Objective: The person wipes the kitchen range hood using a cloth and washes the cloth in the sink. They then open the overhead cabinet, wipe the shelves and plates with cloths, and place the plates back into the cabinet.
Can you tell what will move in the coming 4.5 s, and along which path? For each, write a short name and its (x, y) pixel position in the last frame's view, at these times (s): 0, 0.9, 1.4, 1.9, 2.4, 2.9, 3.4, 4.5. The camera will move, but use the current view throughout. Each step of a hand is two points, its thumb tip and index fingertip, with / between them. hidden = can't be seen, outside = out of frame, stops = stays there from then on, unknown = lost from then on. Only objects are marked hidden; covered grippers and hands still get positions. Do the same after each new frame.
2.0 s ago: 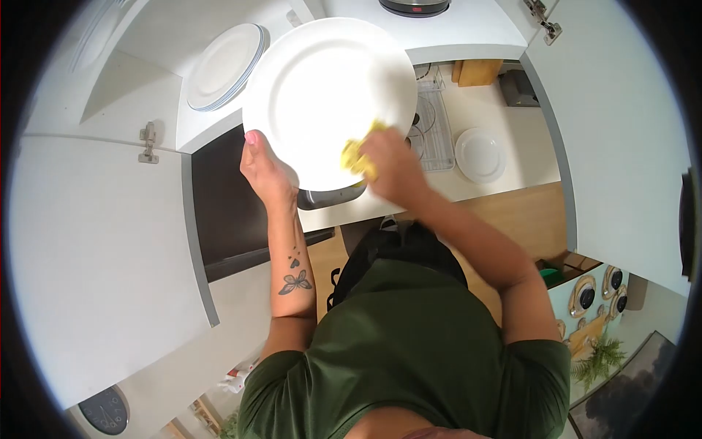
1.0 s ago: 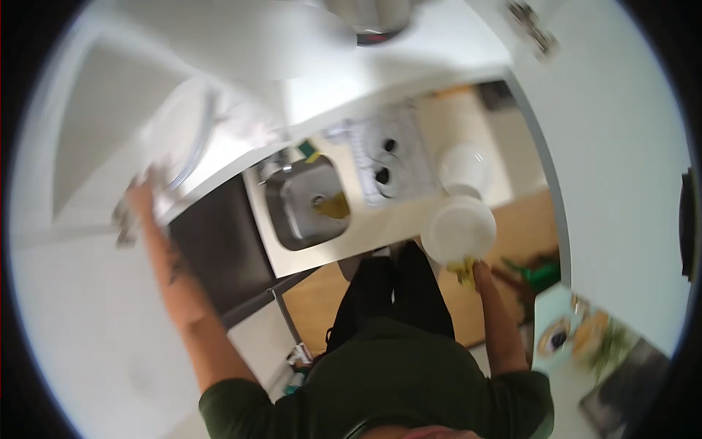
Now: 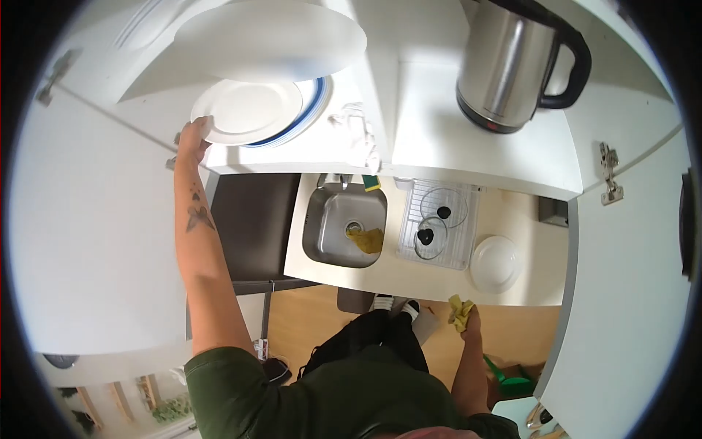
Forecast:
white dinner plate: (247, 111) (298, 241) (314, 241) (349, 260) (449, 296) (461, 308) (490, 270) (511, 329)
yellow cloth: (460, 313) (355, 255) (305, 255) (488, 264) (410, 281) (475, 354) (480, 331) (483, 360)
left hand: (203, 116)/(203, 120) (242, 252)/(268, 245) (245, 249)/(274, 241) (269, 246)/(293, 234) (411, 266)/(417, 272) (451, 286)/(448, 287) (481, 256)/(478, 252) (495, 241)/(494, 233)
right hand: (470, 303)/(462, 302) (338, 279)/(335, 266) (296, 292)/(287, 279) (482, 270)/(489, 263) (426, 302)/(437, 290) (479, 345)/(486, 345) (491, 320)/(489, 319) (502, 349)/(502, 347)

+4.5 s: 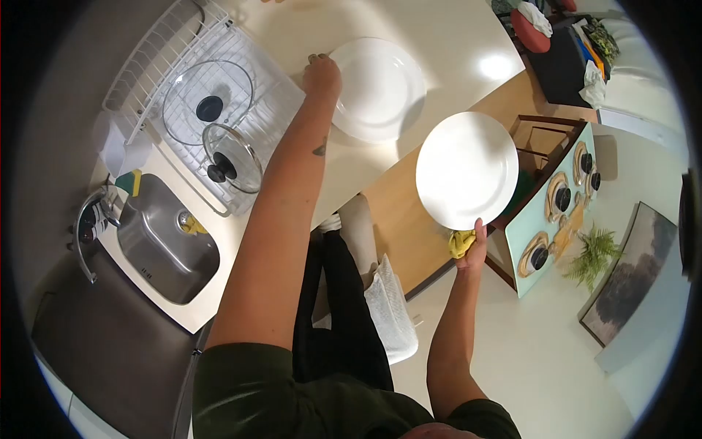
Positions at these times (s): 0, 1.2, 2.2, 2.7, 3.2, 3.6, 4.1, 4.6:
white dinner plate: (467, 171) outside (426, 376) (469, 359) (460, 309) (509, 332) (555, 415) outside
yellow cloth: (462, 243) (401, 342) (339, 219) (319, 177) stops
white towel: (389, 311) hidden (382, 336) (355, 325) (356, 311) (374, 324) (486, 367) (526, 356)
left hand: (332, 70)/(320, 61) outside (396, 433)/(365, 392) (490, 341)/(484, 331) (469, 293)/(461, 280) (520, 327)/(513, 311) (561, 422)/(566, 402) outside/(589, 431)
right hand: (481, 219)/(476, 209) (429, 435)/(416, 414) (431, 340)/(428, 339) (361, 360)/(358, 358) (364, 307)/(365, 302) (384, 373)/(384, 367) outside/(530, 433) outside

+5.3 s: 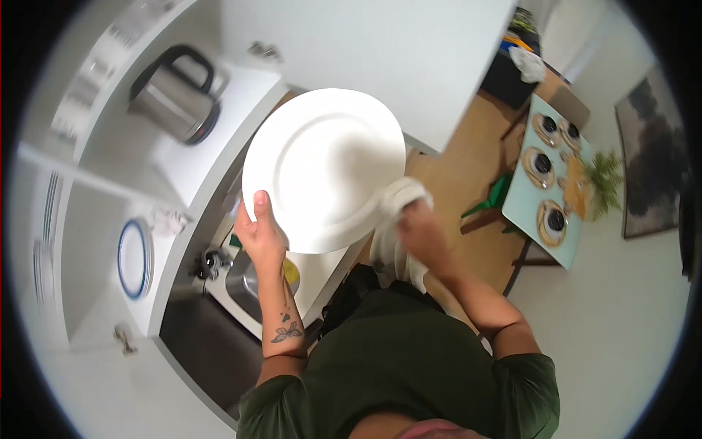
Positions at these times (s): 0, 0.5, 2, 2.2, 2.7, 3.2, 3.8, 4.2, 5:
white dinner plate: (325, 170) (205, 214) (137, 371) (164, 376) (217, 381) (112, 357) (92, 334) (92, 328) (90, 312)
white towel: (399, 225) (272, 214) (224, 313) (182, 302) (171, 273) (198, 276) (164, 295) (161, 293) (189, 289)
left hand: (259, 193)/(264, 186) (195, 242)/(202, 230) (190, 402)/(194, 392) (213, 406)/(214, 398) (249, 409)/(250, 401) (154, 340)/(151, 324) (139, 326)/(136, 314) (139, 324)/(136, 314) (122, 315)/(123, 310)
right hand: (401, 221)/(399, 213) (243, 234)/(242, 216) (214, 305)/(199, 315) (133, 260)/(117, 252) (129, 272)/(116, 258) (123, 265)/(112, 266) (123, 309)/(120, 305) (149, 285)/(140, 295) (144, 262)/(154, 264)

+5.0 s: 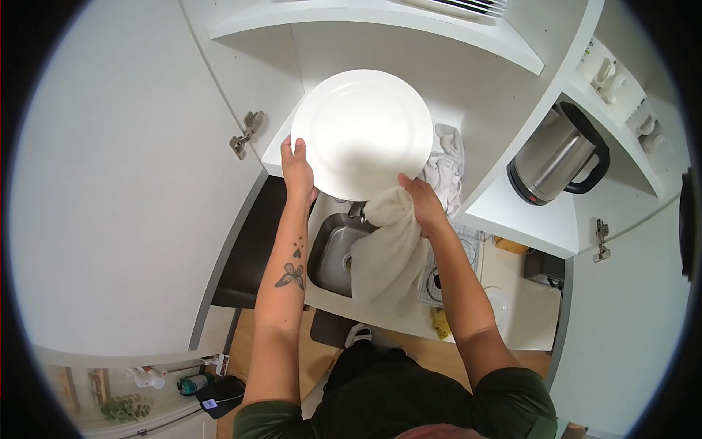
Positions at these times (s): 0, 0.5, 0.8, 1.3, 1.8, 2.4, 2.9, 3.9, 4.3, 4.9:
white dinner plate: hidden (404, 179) (422, 214) (427, 241) (330, 255) (350, 267) (324, 255) (381, 261) (361, 262) (310, 252)
white dinner plate: (362, 135) (349, 128) (356, 128) (386, 149) stops
white towel: (387, 250) (403, 259) (425, 300) (432, 331) (437, 335) (386, 346) (410, 308) (401, 372) (436, 315) (429, 373)
left hand: (301, 138)/(304, 133) (295, 127)/(286, 129) (294, 126)/(287, 126) (305, 135)/(302, 138) (271, 264)/(291, 253) (267, 317)/(287, 292) (239, 314)/(248, 275) (273, 346)/(286, 289) (269, 312)/(275, 274) (375, 282)/(400, 281)
right hand: (402, 176)/(393, 181) (430, 201)/(426, 222) (463, 254)/(457, 271) (478, 288)/(469, 300) (487, 277)/(474, 281) (320, 321)/(295, 299) (413, 266)/(391, 249) (390, 273)/(389, 230) (502, 245)/(519, 192) (391, 380)/(380, 389)

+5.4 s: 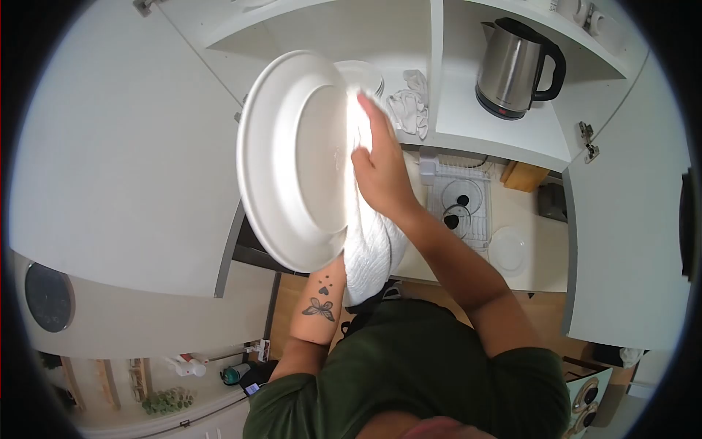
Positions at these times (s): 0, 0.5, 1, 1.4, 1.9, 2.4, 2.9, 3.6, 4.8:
white dinner plate: (307, 161) (303, 150) (346, 139) (313, 140) (343, 151) (321, 78) (342, 87) hidden (359, 83)
white dinner plate: (509, 250) (509, 250) (509, 250) (509, 250) (509, 250) (509, 250) (509, 250) (509, 250) (521, 224)
white towel: (375, 214) (407, 233) (407, 194) (398, 233) (414, 207) (428, 273) (456, 293) (439, 309) (515, 244)
left hand: (329, 173)/(352, 167) (252, 175)/(266, 168) (292, 154)/(311, 153) (251, 162)/(269, 157) (277, 177)/(298, 170) (288, 100)/(292, 101) (296, 102)/(290, 107) (494, 262)/(482, 259) (479, 216)/(476, 218)
right hand: (367, 149)/(360, 101) (434, 207)/(430, 169) (343, 172)/(322, 147) (418, 181)/(405, 164) (382, 171)/(364, 144) (469, 289)/(461, 275) (483, 340)/(482, 324) (449, 378)/(447, 369) (492, 230)/(501, 202)

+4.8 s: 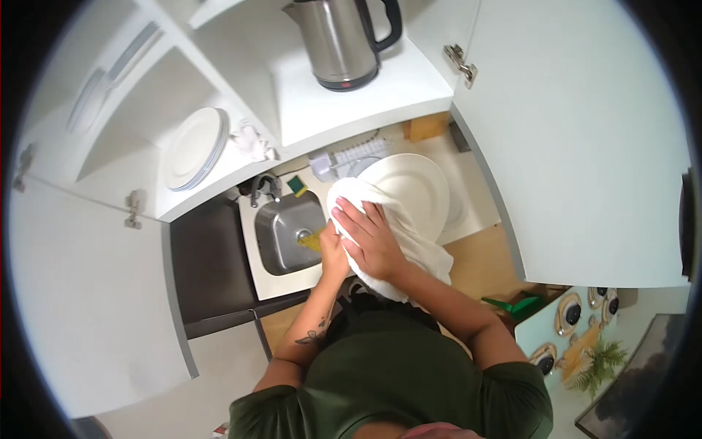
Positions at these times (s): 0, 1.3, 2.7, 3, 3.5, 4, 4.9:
white dinner plate: (401, 202) (227, 212) (245, 241) (175, 163) (179, 149) (155, 152) (180, 149)
white towel: (393, 236) (306, 228) (356, 233) (360, 262) (362, 266) (224, 185) (187, 220)
left hand: (345, 220)/(351, 218) (177, 253)/(195, 233) (211, 232)/(208, 235) (151, 189)/(155, 192) (157, 176)/(160, 176) (157, 179)/(162, 172) (162, 185)/(162, 181)
right hand: (359, 232)/(352, 201) (252, 215)/(213, 188) (400, 201)/(373, 170) (404, 248)/(381, 222) (401, 255)/(384, 234) (218, 147)/(211, 120) (204, 212)/(183, 221)

